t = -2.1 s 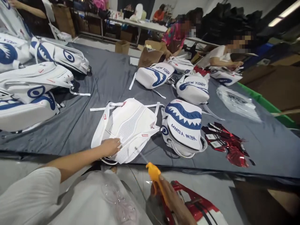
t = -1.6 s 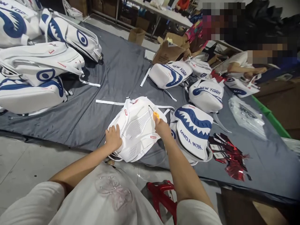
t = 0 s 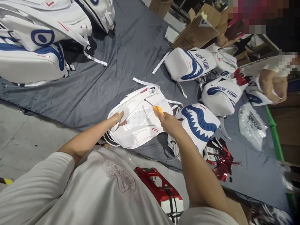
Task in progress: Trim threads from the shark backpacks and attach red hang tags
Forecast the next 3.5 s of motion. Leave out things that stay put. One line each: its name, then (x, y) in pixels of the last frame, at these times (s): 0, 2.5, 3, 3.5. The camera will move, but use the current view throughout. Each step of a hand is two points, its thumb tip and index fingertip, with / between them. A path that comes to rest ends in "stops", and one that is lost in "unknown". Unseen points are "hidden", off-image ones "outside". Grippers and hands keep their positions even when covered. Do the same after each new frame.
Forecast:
white shark backpack: (137, 118) (146, 117) stops
orange air blow gun: (158, 111) (136, 155) (138, 157) hidden
left hand: (124, 112)/(126, 118) (123, 109)/(130, 118) (125, 111)/(132, 121) (127, 112)/(134, 120)
right hand: (157, 115)/(157, 123) (134, 160)/(135, 162) (136, 159)/(137, 162) unknown

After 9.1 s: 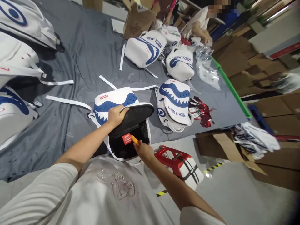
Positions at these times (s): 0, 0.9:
white shark backpack: (122, 120) (132, 122)
orange air blow gun: (135, 140) (121, 138)
left hand: (127, 108)/(123, 114) (140, 112)/(132, 113)
right hand: (132, 144)/(136, 145) (124, 138)/(127, 136)

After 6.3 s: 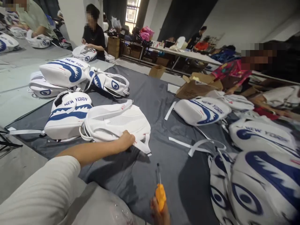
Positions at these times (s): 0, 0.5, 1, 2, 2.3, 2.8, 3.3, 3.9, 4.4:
white shark backpack: (117, 124) (148, 173) (159, 182) (155, 179) (161, 184) (161, 183) (160, 181) (162, 176) (165, 180)
orange air blow gun: hidden outside (208, 219) (198, 197) (196, 193) (172, 200) outside outside outside
left hand: (128, 140)/(130, 141) (142, 207)/(148, 202) (136, 184)/(136, 166) (133, 183)/(138, 172) (127, 171)/(135, 184) (129, 172)/(136, 185) outside/(168, 219) (154, 196)/(153, 202) outside/(167, 215)

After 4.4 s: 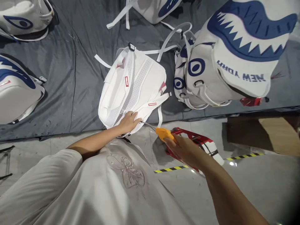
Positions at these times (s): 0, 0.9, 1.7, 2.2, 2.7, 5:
white shark backpack: (132, 91) (135, 93) (136, 90) (135, 89) (136, 90) (96, 83)
orange air blow gun: (165, 135) (139, 141) (143, 140) (142, 127) (142, 132) (136, 136)
left hand: (141, 119)/(140, 113) (105, 102)/(110, 107) (105, 98)/(115, 105) (107, 96)/(121, 101) (106, 98)/(119, 103) unknown
right hand: (169, 133)/(173, 140) (135, 142)/(139, 142) (141, 145)/(145, 146) (139, 127)/(143, 127) (140, 132)/(144, 132) (136, 139)/(135, 137)

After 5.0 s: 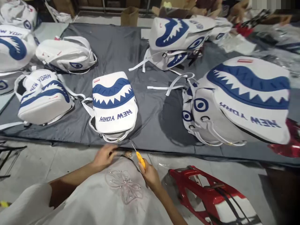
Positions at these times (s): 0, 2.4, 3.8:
white shark backpack: (114, 105) (136, 112) (141, 114)
orange air blow gun: (141, 160) hidden (152, 132)

